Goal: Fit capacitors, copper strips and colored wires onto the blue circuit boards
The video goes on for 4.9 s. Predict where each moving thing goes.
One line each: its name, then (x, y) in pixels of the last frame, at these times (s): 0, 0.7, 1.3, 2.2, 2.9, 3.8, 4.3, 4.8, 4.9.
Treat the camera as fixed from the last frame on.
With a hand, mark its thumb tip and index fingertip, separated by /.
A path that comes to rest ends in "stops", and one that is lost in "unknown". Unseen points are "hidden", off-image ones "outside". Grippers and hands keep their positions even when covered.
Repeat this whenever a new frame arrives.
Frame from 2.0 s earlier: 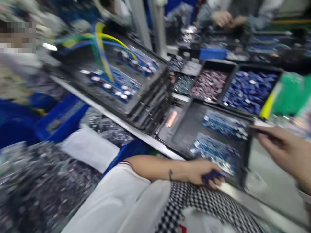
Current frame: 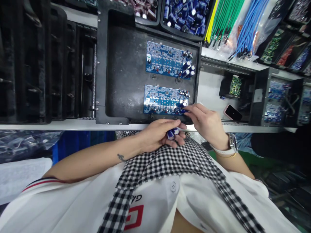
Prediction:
handful of blue capacitors: (173, 133) (173, 128) (178, 130) (180, 119) hidden hidden hidden hidden hidden
blue capacitor: (182, 111) (182, 109) (185, 105) hidden hidden hidden hidden hidden hidden
blue capacitor: hidden hidden (183, 122) (187, 107) (184, 112) stops
blue capacitor: hidden hidden hidden hidden (197, 113) (190, 113) (188, 110) (185, 107) (185, 107)
handful of brown capacitors: hidden hidden hidden hidden hidden hidden (156, 115) (144, 97) (143, 96)
brown capacitor: hidden hidden hidden hidden hidden hidden (158, 97) (174, 65) (173, 67)
left hand: (180, 122)/(186, 129) (177, 119)/(182, 125) (184, 113)/(180, 129) (177, 117)/(186, 128) unknown
right hand: (188, 114)/(184, 109) (188, 116)/(183, 110) (191, 124)/(186, 114) (193, 111)/(188, 107) (197, 115)/(200, 109) (193, 118)/(191, 113) (184, 109)/(164, 104) (178, 67)/(172, 66) (178, 67)/(171, 67)

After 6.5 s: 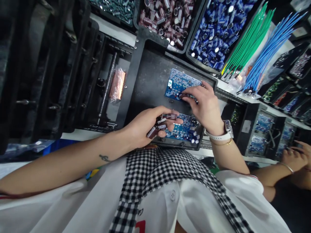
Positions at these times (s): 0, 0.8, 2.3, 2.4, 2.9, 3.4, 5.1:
handful of brown capacitors: (162, 124) (156, 122) (148, 167) (148, 167) (151, 160) (160, 161) hidden
left hand: (172, 112)/(180, 116) (165, 105)/(170, 110) (157, 153)/(157, 165) (157, 153)/(158, 164) (156, 147)/(159, 160) (164, 153)/(171, 156) unknown
right hand: (187, 97)/(181, 95) (175, 95)/(170, 93) (162, 139)/(160, 136) (161, 139)/(160, 136) (158, 146)/(154, 139) (174, 140)/(171, 136) (200, 140)/(199, 134)

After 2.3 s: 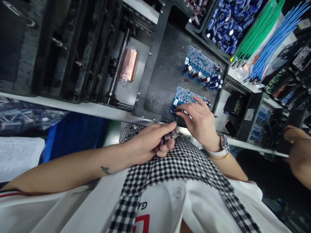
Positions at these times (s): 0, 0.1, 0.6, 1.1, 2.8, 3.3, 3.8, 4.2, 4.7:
handful of brown capacitors: (168, 137) (168, 137) (170, 131) (177, 134) hidden hidden hidden hidden hidden
brown capacitor: hidden hidden hidden hidden (211, 110) (199, 114) (198, 115) (197, 116) (196, 117)
bunch of copper strips: hidden hidden hidden hidden hidden hidden (253, 81) (202, 120) (223, 63)
left hand: (177, 123)/(178, 134) (177, 123)/(178, 133) (174, 120)/(179, 130) (180, 127)/(188, 130) unknown
right hand: (178, 113)/(176, 111) (178, 114)/(176, 111) (177, 118)/(172, 112) (189, 116)/(185, 113) (214, 116)/(215, 109) (202, 119)/(196, 114) (201, 119)/(195, 117) (207, 120)/(203, 114) (244, 71)/(238, 73)

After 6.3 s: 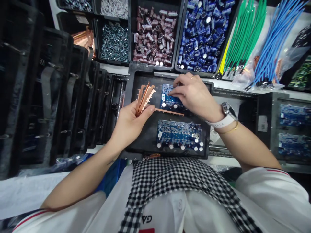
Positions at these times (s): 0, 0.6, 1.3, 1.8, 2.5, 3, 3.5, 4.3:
bunch of copper strips: (144, 100) (150, 105) (148, 113) (154, 123) (180, 41) hidden hidden hidden
copper strip: (169, 112) (177, 97) (183, 101) stops
copper strip: hidden hidden (175, 131) (177, 132) (213, 118) (176, 134) (174, 134) hidden
left hand: (156, 107)/(154, 109) (154, 109)/(151, 116) (153, 120)/(152, 120) (155, 126)/(151, 133) (176, 55)/(171, 55) unknown
right hand: (171, 94)/(167, 97) (174, 100)/(171, 104) (185, 135)/(175, 133) (188, 134)/(178, 132) (218, 134)/(217, 137) (180, 145)/(173, 141) (171, 143)/(168, 143) (250, 71)/(242, 73)

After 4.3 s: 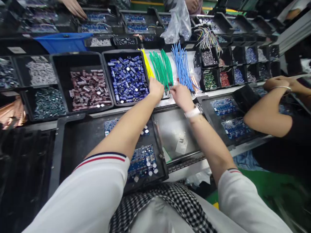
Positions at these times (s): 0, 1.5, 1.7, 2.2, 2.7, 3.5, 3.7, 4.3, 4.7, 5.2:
green wire: hidden (201, 45) (202, 52) (165, 133) (94, 152) (90, 141) (88, 144) (86, 154) (88, 152) (94, 154)
yellow wire: (148, 68) hidden (155, 63) (67, 85) (84, 93) (75, 94) (79, 103) (91, 130) (98, 140) (100, 143)
blue wire: hidden hidden (173, 78) (138, 97) (71, 133) (70, 116) (72, 122) (88, 132) (86, 137) (97, 141)
right hand: (169, 92)/(167, 94) (183, 70)/(186, 73) (176, 67)/(179, 73) (120, 140)/(121, 132) (112, 152)/(109, 139) (104, 131)/(110, 134) (101, 135)/(106, 136) (115, 113)/(124, 113) (117, 130)/(125, 134) (118, 130)/(122, 133)

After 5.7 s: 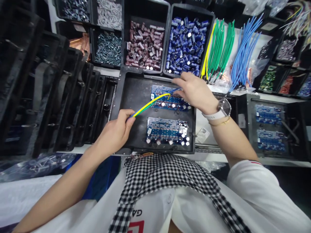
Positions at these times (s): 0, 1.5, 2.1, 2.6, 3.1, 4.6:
green wire: (148, 107) (144, 108) hidden hidden hidden (134, 122)
yellow wire: (151, 102) (149, 108) hidden hidden hidden (140, 120)
blue wire: (155, 99) (144, 105) hidden hidden hidden (131, 121)
yellow wire: hidden hidden (227, 46) (230, 41) (234, 34) (181, 70)
green wire: hidden hidden hidden hidden (253, 12) (152, 111)
blue wire: hidden hidden hidden hidden (253, 52) (182, 108)
left hand: (132, 120)/(132, 114) (141, 123)/(151, 100) (217, 67)/(216, 70) unknown
right hand: (177, 90)/(174, 83) (209, 76)/(209, 74) (212, 68)/(211, 69) (214, 64)/(210, 67) (236, 69)/(235, 70) (157, 129)/(163, 137)

